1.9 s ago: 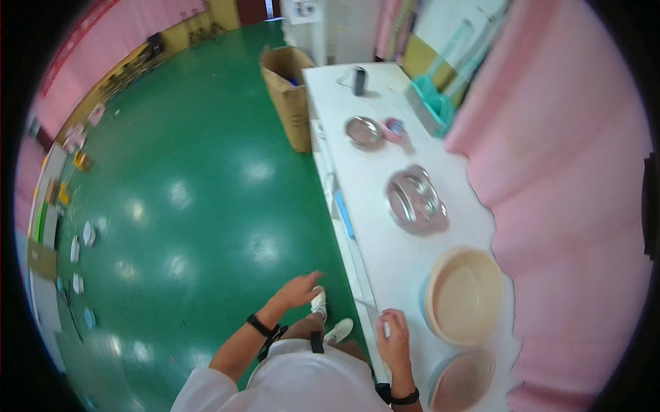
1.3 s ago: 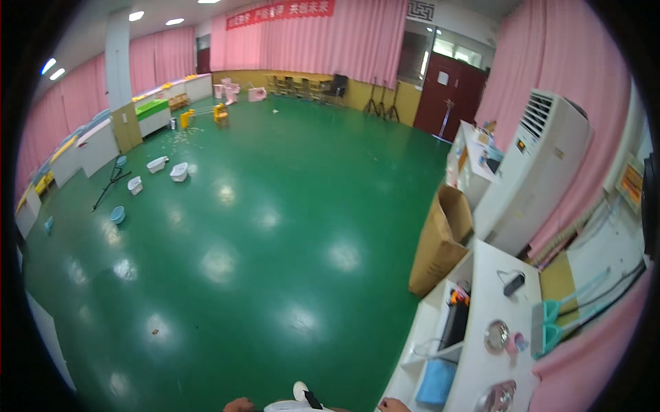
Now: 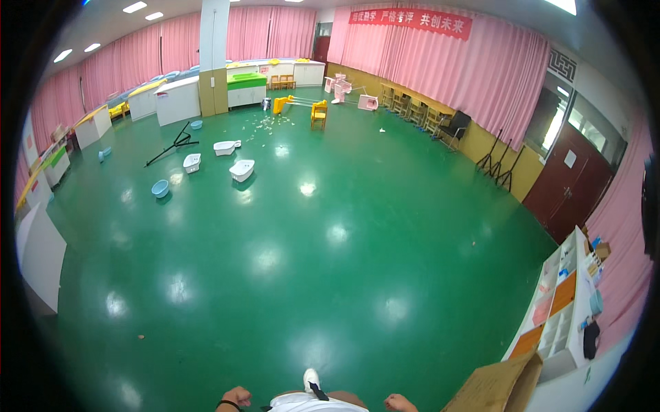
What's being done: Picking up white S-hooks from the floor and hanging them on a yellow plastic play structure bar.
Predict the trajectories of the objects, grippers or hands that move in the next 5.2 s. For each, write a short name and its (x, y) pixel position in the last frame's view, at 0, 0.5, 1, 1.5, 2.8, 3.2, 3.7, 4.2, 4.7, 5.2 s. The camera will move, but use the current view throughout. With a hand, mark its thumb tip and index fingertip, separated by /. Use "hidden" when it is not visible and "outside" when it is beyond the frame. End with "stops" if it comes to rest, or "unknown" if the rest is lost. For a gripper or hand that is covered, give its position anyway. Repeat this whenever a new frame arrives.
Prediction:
left hand: (249, 394)/(250, 398) (274, 297)/(273, 301) (284, 259)/(283, 263) (295, 186)/(294, 189) (297, 134)/(297, 136) (296, 125)/(296, 127) (286, 115)/(286, 117) (281, 105)/(281, 106) (277, 98)/(277, 99) (283, 91)/(282, 92)
right hand: (387, 399)/(387, 400) (393, 338)/(392, 340) (380, 241)/(381, 245) (368, 222)/(368, 226) (350, 144)/(350, 146) (337, 118)/(337, 120) (316, 107)/(316, 109) (306, 99)/(306, 100) (305, 94)/(305, 96) (310, 92)/(310, 93)

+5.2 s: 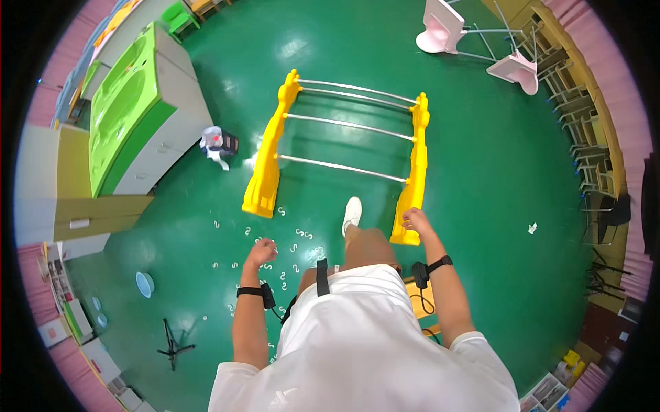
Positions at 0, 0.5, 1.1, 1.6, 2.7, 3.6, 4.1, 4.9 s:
left hand: (271, 242)/(272, 244) (301, 193)/(296, 199) (344, 192)/(312, 179) (347, 179)/(313, 170) (339, 238)/(340, 247) (381, 321)/(388, 322) (381, 327)/(387, 325) (414, 358)/(413, 360)
right hand: (404, 212)/(403, 213) (401, 147)/(402, 144) (383, 105)/(380, 92) (378, 96)/(382, 93) (314, 67)/(322, 59) (288, 147)/(298, 135) (235, 176)/(243, 163) (216, 201)/(195, 189)

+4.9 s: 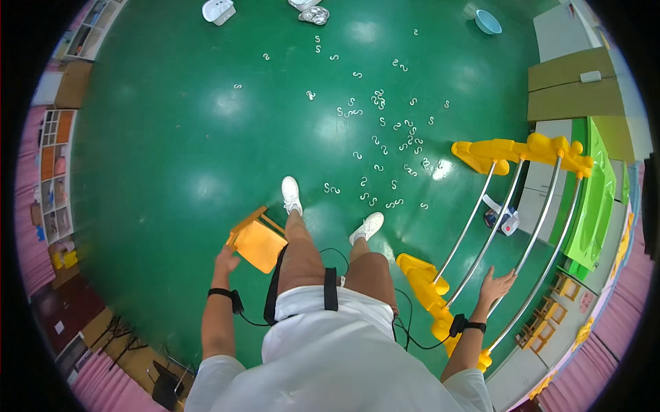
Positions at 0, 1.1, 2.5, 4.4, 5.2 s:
yellow giraffe rack with metal bars: (495, 239) (495, 239) (480, 251) (440, 245) (423, 254)
small wooden chair: (258, 241) (253, 233) (289, 187) (289, 173) (297, 171)
left hand: (238, 256)/(232, 244) (232, 236)/(229, 232) (254, 156)/(245, 154) (230, 140)/(224, 136) (236, 141)/(231, 136)
right hand: (493, 265)/(513, 267) (379, 326)/(388, 325) (485, 250)/(484, 261) (453, 243)/(461, 247) (452, 234)/(465, 239)

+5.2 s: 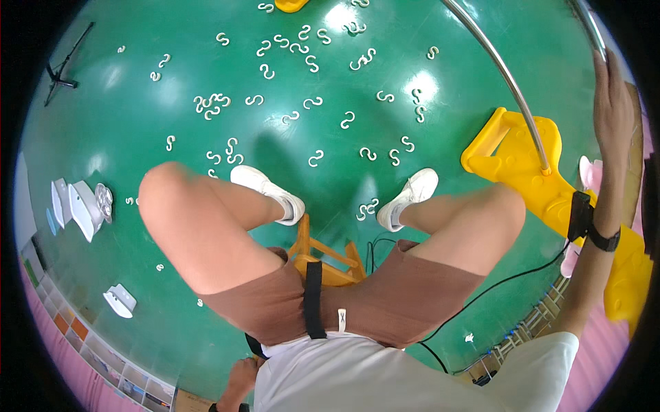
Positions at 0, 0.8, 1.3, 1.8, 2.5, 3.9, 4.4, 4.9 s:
yellow giraffe rack with metal bars: (541, 108) (535, 105) (541, 119) (539, 136) stops
small wooden chair: (325, 265) (340, 262) stops
bunch of white S-hooks: (367, 209) (367, 209) (367, 209) (367, 209) (367, 209) (407, 213) (450, 245) (548, 270)
white S-hook: (316, 158) (316, 158) (316, 158) (316, 158) (316, 158) (342, 151) (355, 136) (373, 119)
white S-hook: (367, 153) (367, 153) (367, 153) (367, 153) (367, 153) (367, 153) (380, 157) (386, 121)
left hand: (262, 362)/(255, 365) (203, 309)/(197, 311) (58, 279)/(56, 272) unknown

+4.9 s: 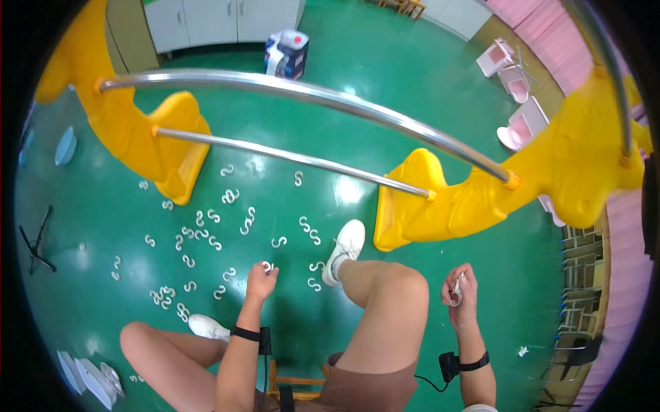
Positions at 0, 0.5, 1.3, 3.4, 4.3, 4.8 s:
bunch of white S-hooks: (457, 289) (490, 243) (411, 132) (395, 119) (380, 112) (379, 113)
white S-hook: (266, 268) (244, 209) (311, 98) (362, 120) (373, 109) (324, 70)
white S-hook: (270, 266) (268, 218) (327, 111) (362, 117) (363, 109) (332, 87)
left hand: (274, 268)/(267, 267) (268, 195)/(258, 202) (326, 92)/(306, 102) (351, 96)/(354, 87) (356, 95)/(360, 89) (331, 60)/(332, 44)
right hand: (458, 273)/(455, 276) (445, 236)/(458, 220) (395, 129)/(418, 104) (401, 118)/(416, 103) (393, 116)/(410, 100) (392, 115)/(409, 100)

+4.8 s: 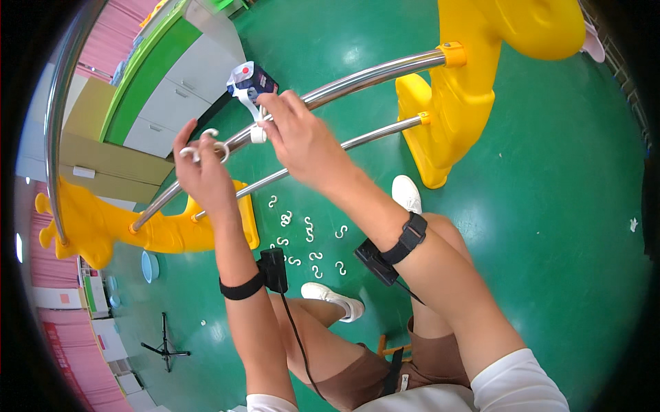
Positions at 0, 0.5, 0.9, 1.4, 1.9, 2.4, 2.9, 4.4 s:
bunch of white S-hooks: (259, 127) (258, 127) (258, 127) (258, 125) (258, 125) (256, 128) (258, 123) (285, 174)
white S-hook: (192, 154) (199, 140) (206, 143) (224, 175) (229, 166) (241, 177) (222, 200) (243, 167)
white S-hook: (217, 146) (225, 127) (229, 122) (224, 138) (224, 142) (232, 147) (236, 149) (225, 144)
left hand: (203, 131)/(197, 119) (210, 111)/(205, 109) (218, 117)/(210, 115) (228, 151)/(222, 143) (232, 150)/(210, 130) (234, 150)/(222, 132) (203, 175)/(212, 171) (228, 151)/(218, 145)
right hand: (263, 122)/(265, 98) (262, 123)/(266, 99) (262, 122)/(267, 98) (264, 119)/(268, 96) (263, 120)/(268, 97) (259, 124)/(265, 104) (261, 118)/(264, 93) (266, 150)/(276, 139)

